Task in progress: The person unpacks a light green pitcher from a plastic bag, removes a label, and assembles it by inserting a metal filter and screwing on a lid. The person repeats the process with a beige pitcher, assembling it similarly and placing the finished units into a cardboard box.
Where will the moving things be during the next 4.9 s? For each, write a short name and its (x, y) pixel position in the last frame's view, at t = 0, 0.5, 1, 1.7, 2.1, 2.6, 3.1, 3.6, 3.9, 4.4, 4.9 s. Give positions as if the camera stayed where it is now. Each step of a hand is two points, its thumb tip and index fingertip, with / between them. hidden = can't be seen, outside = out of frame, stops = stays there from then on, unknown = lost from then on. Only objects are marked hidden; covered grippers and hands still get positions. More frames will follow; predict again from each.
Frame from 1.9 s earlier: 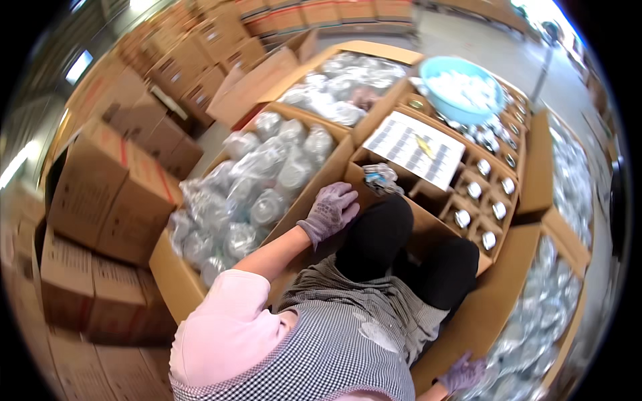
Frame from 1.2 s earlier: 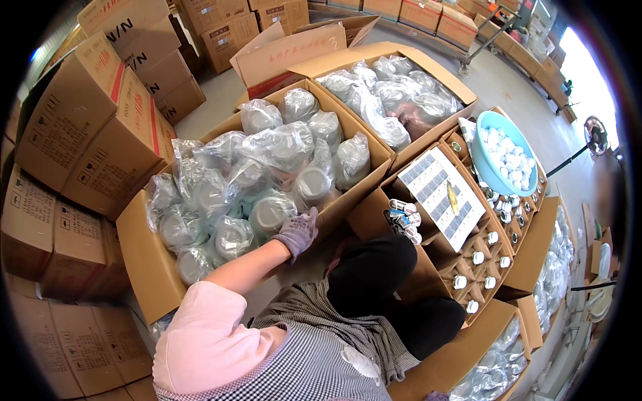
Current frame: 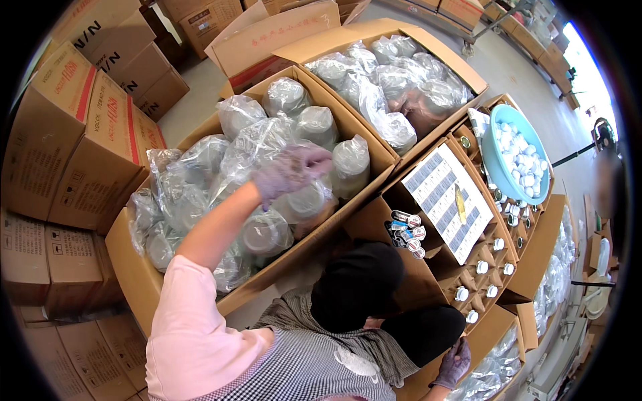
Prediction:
light green pitcher: (349, 168) (349, 168) (349, 159) (387, 265) (426, 328) (434, 324) (449, 359) (463, 351) (454, 348) (450, 340) (451, 336)
clear plastic bag: (349, 165) (349, 165) (351, 156) (388, 267) (429, 328) (411, 361) (401, 369) stops
round gray screw-on lid: hidden hidden hidden hidden (490, 289) (489, 287) (488, 318) (500, 314) (501, 311) (490, 247) (483, 234)
yellow utility knife: (460, 204) (460, 204) (460, 204) (460, 204) (460, 204) (460, 204) (460, 204) (460, 204) (460, 204) (460, 204) (464, 230)
left hand: (329, 166)/(331, 160) (314, 182)/(312, 177) (317, 177)/(318, 169) (364, 254)/(365, 226) (392, 289)/(409, 284) (358, 362)/(387, 323) (455, 273)/(462, 259) (498, 278)/(509, 251) (498, 321)/(518, 263) (492, 243)/(487, 232) (458, 203)/(444, 187)
right hand: (458, 342)/(463, 338) (456, 350)/(460, 346) (457, 353)/(460, 349) (497, 249)/(489, 219) (484, 325)/(497, 295) (456, 369)/(487, 345) (527, 321)/(496, 333) (535, 330)/(543, 290) (531, 316)/(536, 280) (537, 298)/(539, 279) (482, 362)/(491, 343)

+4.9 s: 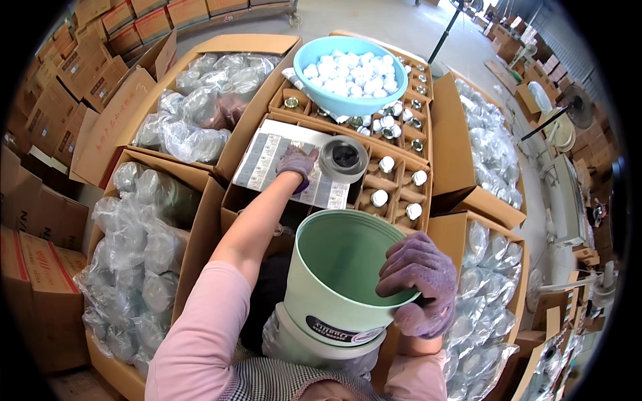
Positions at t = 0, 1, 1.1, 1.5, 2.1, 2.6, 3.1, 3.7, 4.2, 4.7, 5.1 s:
light green pitcher: (336, 296) (334, 305) (335, 298) (341, 292) (342, 303) (379, 322) (345, 302) (342, 312) (350, 315) (348, 309) (345, 310)
clear plastic bag: (316, 351) (316, 351) (316, 351) (316, 351) (316, 351) (323, 361) (329, 371) (314, 374) stops
yellow utility knife: (308, 180) (310, 268) (304, 276) (300, 273) (294, 269) (290, 267) (310, 356) (325, 285) (312, 227) (302, 185) (296, 161)
dark oval brand sticker: (343, 332) (343, 332) (360, 331) hidden hidden hidden hidden hidden hidden hidden hidden
left hand: (313, 152)/(294, 148) (317, 281)/(311, 273) (323, 292)/(315, 279) (307, 386)/(311, 372) (256, 217)/(232, 220) (309, 283)/(320, 261) (322, 361)/(316, 338) (347, 296)/(329, 288) (339, 323)/(313, 311) (285, 154)/(278, 148) (348, 263)/(332, 249)
right hand: (377, 317)/(379, 283) (381, 261)/(383, 263) (380, 265)/(382, 265) (385, 257)/(387, 264) (391, 270)/(397, 248) (501, 276)/(462, 304) (447, 243)/(418, 239) (408, 272)/(401, 279) (409, 269)/(400, 271) (415, 271)/(405, 280) (403, 281)/(402, 271)

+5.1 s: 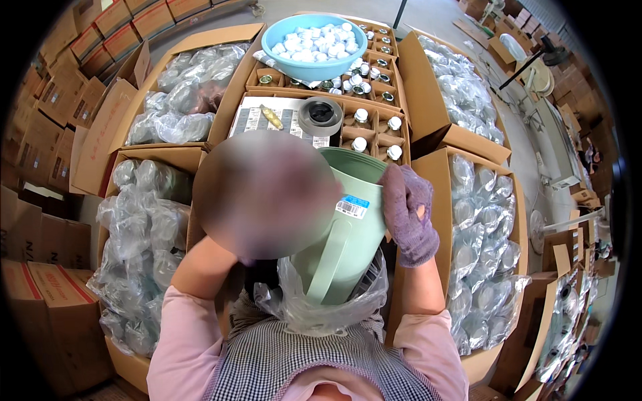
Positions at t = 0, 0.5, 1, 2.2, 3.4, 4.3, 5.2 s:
light green pitcher: (339, 236) (331, 233) (335, 230) (341, 223) (334, 228) (330, 227) (350, 225)
blue and white price sticker: (352, 207) (367, 217) (360, 248) (216, 155) (356, 202) (345, 195) (242, 177)
left hand: (327, 177)/(310, 165) (349, 208)/(334, 211) (339, 229)/(316, 235) (240, 167)/(222, 163) (341, 209)/(338, 207) (336, 206)/(328, 205) (247, 181)/(246, 183)
right hand: (383, 186)/(377, 174) (375, 185)/(367, 169) (376, 184)/(370, 166) (375, 183)/(378, 177) (364, 189)/(362, 161) (366, 193)/(366, 166) (391, 181)/(390, 192)

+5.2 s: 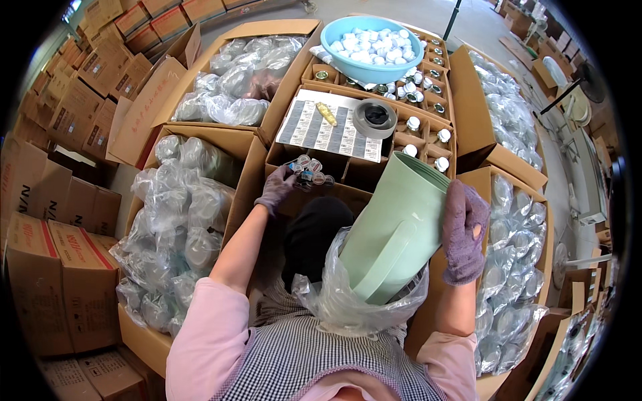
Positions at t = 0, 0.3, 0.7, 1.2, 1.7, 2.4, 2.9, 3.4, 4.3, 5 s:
light green pitcher: (393, 231) (395, 231) (387, 230) (388, 227) (387, 218) stops
left hand: (297, 172)/(295, 174) (299, 170)/(293, 177) (293, 177)/(292, 182) (323, 138)/(321, 134) (290, 141)/(280, 139) (292, 136)/(291, 133) (293, 131)/(298, 127) (296, 123)/(305, 127) (299, 122)/(299, 131) (297, 126)/(296, 135)
right hand: (450, 191)/(445, 202) (448, 187)/(444, 200) (443, 185)/(438, 190) (440, 192)/(434, 186) (420, 128)/(410, 124) (298, 146)/(301, 128) (300, 143)/(305, 123) (298, 138)/(302, 127) (302, 137)/(303, 130) (303, 136)/(303, 126)

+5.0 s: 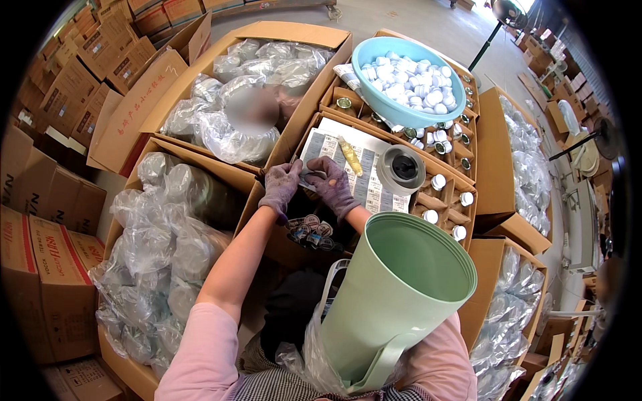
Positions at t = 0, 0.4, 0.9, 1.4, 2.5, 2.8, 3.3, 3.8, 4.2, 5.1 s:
light green pitcher: (391, 303) (391, 303) (391, 303) (374, 298) (377, 315) (378, 319) (376, 320) (379, 338) (392, 363) (398, 345)
clear plastic bag: (311, 363) (311, 363) (311, 363) (311, 363) (311, 363) (311, 363) (311, 363) (311, 363) (336, 367) (362, 394)
white barcode label: (308, 178) (308, 180) (303, 173) (415, 310) (426, 311) (428, 316) (417, 309) (413, 319) (395, 312) (395, 312)
silver glass liner: hidden hidden hidden hidden hidden hidden hidden hidden (464, 362) (401, 251)
left hand: (301, 163)/(298, 171) (296, 179)/(299, 167) (275, 184)/(274, 178) (386, 300)/(388, 289) (404, 303)/(407, 292) (406, 311)/(408, 299) (371, 273)/(352, 240) (397, 290)/(407, 265) (372, 356)/(372, 319) (359, 255)/(376, 298)
right hand: (307, 179)/(308, 167) (305, 189)/(315, 153) (339, 181)/(332, 157) (447, 280)/(431, 255) (431, 326)/(424, 275) (439, 327)/(429, 280) (401, 331)/(410, 299) (425, 314)/(436, 300) (464, 336)/(472, 303) (391, 252)/(402, 235)

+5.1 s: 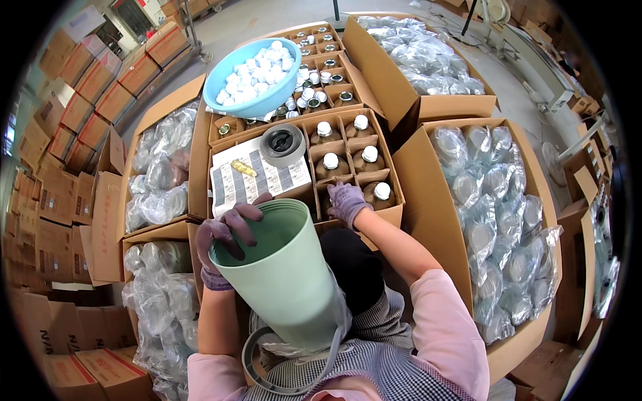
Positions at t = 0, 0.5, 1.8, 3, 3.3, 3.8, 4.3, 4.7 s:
light green pitcher: (283, 276) (266, 272) (295, 267) (314, 274) (340, 313) (370, 334) (369, 346) (378, 344)
silver glass liner: (339, 204) (266, 174) (300, 214) (297, 225) (363, 283) (398, 283) (395, 323) (404, 309)
left hand: (201, 222)/(232, 245) (261, 145)/(302, 137) (251, 157)/(268, 160) (306, 233)/(321, 212) (314, 332)/(320, 256) (347, 352)/(343, 283) (332, 357)/(344, 289) (348, 361)/(357, 296)
right hand: (330, 210)/(333, 190) (268, 177)/(246, 135) (309, 226)/(295, 201) (313, 244)/(292, 208) (392, 311)/(335, 253) (388, 310)/(401, 255) (399, 349)/(389, 290) (392, 335)/(403, 288)

